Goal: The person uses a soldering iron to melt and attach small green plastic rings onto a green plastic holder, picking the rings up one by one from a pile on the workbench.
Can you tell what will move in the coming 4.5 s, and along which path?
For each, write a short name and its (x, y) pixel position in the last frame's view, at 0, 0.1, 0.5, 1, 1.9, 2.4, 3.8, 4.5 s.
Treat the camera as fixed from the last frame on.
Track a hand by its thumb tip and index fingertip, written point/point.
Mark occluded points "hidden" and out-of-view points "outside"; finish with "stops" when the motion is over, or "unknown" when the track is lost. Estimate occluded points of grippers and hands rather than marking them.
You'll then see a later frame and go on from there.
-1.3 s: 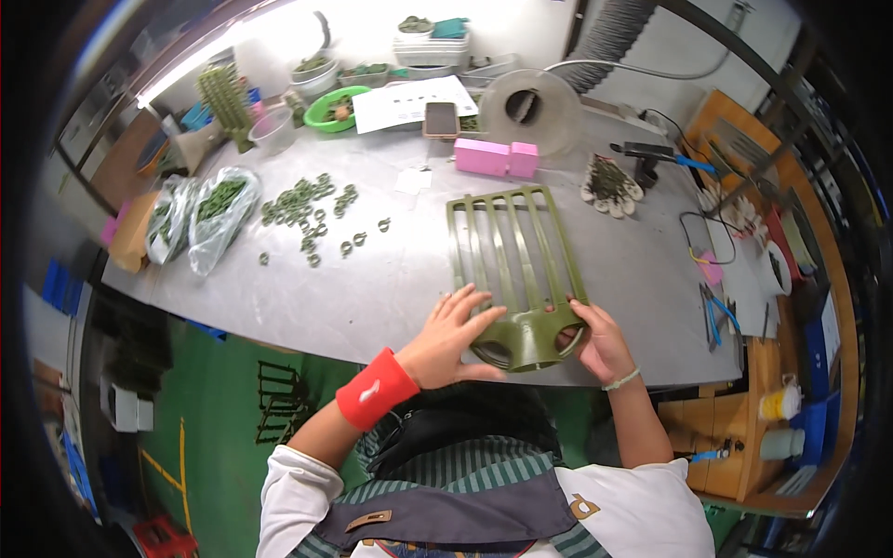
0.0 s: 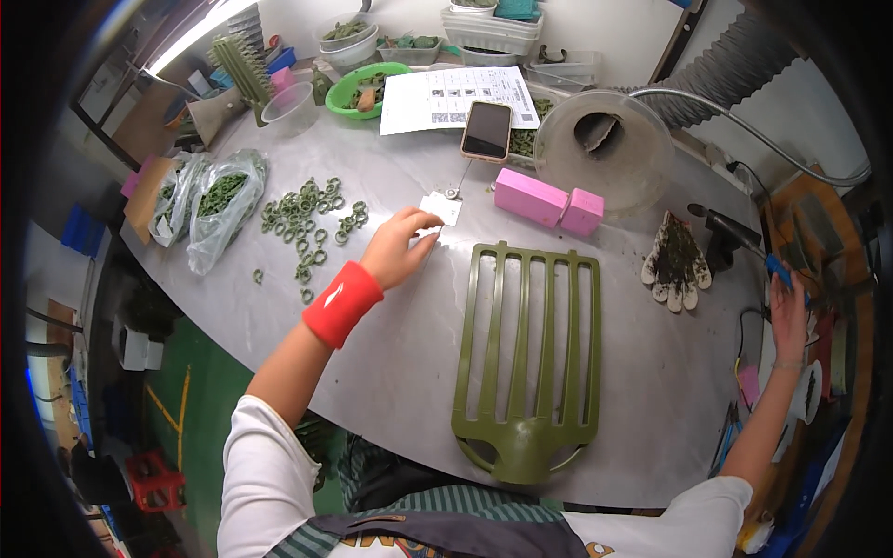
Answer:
blue-handled soldering iron: (762, 257) (761, 262) (753, 280) (742, 274) (733, 276) (738, 300) (424, 276) (568, 330)
tiny green plastic peg: hidden hidden hidden hidden hidden (456, 256) (480, 258) (471, 257)
left hand: (434, 236)/(439, 223) (452, 209)/(457, 199) (520, 149)/(519, 145) (533, 148)/(529, 146) (454, 247)/(455, 243) (451, 258)/(458, 251) (470, 260)/(472, 254) (465, 444)/(481, 416)
right hand: (796, 277)/(786, 264) (797, 290)/(788, 276) (793, 321)/(786, 310) (788, 323)/(781, 312) (774, 316)/(767, 301) (792, 339)/(783, 327) (597, 313)/(589, 309) (684, 348)/(677, 340)

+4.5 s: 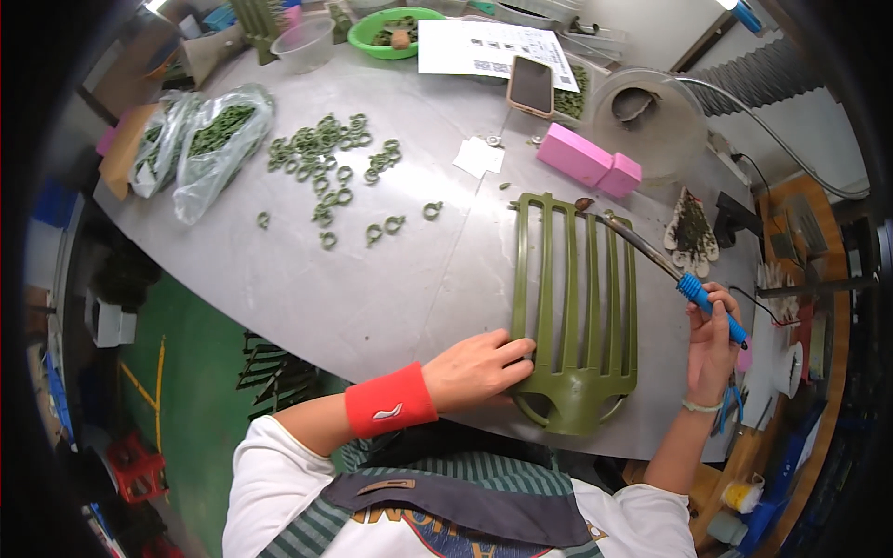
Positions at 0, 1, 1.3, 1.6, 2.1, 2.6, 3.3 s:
green slotted plastic holder: (573, 312) (547, 322) stops
blue-handled soldering iron: (673, 272) (659, 282) (669, 278) (678, 268) (636, 266) (594, 258) (602, 285)
small green plastic ring: (433, 211) (433, 211) (444, 204) (440, 209) (479, 194) (478, 199) (480, 207)
tiny green plastic peg: (513, 205) (476, 217) (476, 217) (476, 217) hidden hidden hidden
left hand: (505, 400)/(525, 370) (437, 195)/(422, 186) (444, 208)/(440, 198) (442, 210)/(446, 198) (483, 202)/(487, 191) (484, 205)/(491, 195) (356, 150)/(354, 137)
right hand: (717, 304)/(710, 297) (716, 322)/(703, 315) (723, 321)/(711, 309) (733, 322)/(721, 309) (712, 293)/(686, 284) (664, 265)/(639, 268) (687, 285)/(662, 291)

